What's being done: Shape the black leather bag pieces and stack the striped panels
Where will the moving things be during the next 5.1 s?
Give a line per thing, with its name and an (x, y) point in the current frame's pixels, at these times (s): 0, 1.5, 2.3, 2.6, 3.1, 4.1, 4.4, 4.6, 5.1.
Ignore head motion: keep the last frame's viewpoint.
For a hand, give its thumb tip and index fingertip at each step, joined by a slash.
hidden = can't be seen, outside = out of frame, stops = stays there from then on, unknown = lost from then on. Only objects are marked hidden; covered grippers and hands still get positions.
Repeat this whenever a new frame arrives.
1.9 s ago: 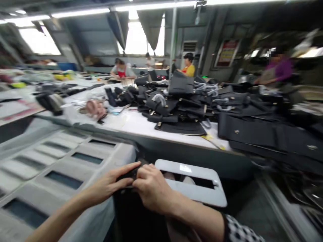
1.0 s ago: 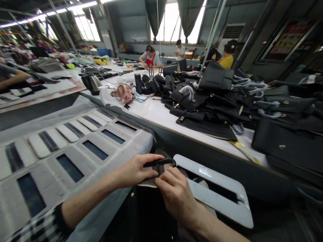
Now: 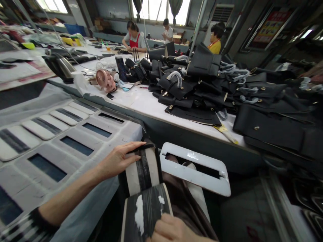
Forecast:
black leather base panel with metal studs: (146, 215) (144, 175) (144, 171) (144, 172) (143, 174) (140, 176) (137, 176) (137, 176) (143, 176)
black leather bag body: (141, 171) (150, 142) (148, 141) (148, 142) (148, 143) (146, 144) (140, 143) (135, 144) (138, 145)
left hand: (141, 157)/(147, 145) (130, 151)/(136, 145) (127, 152)/(131, 146) (129, 152)/(132, 146) (130, 153)/(132, 147) (129, 152)/(133, 146) (125, 155)/(125, 149) (119, 160)/(121, 154) (120, 163)/(125, 153)
right hand: outside (161, 161)/(165, 165) (157, 146)/(158, 148) (155, 146)/(156, 148) (155, 149)/(155, 151) (153, 152)/(154, 154) (149, 150)/(152, 151) (148, 149)/(150, 150) (151, 150)/(156, 151)

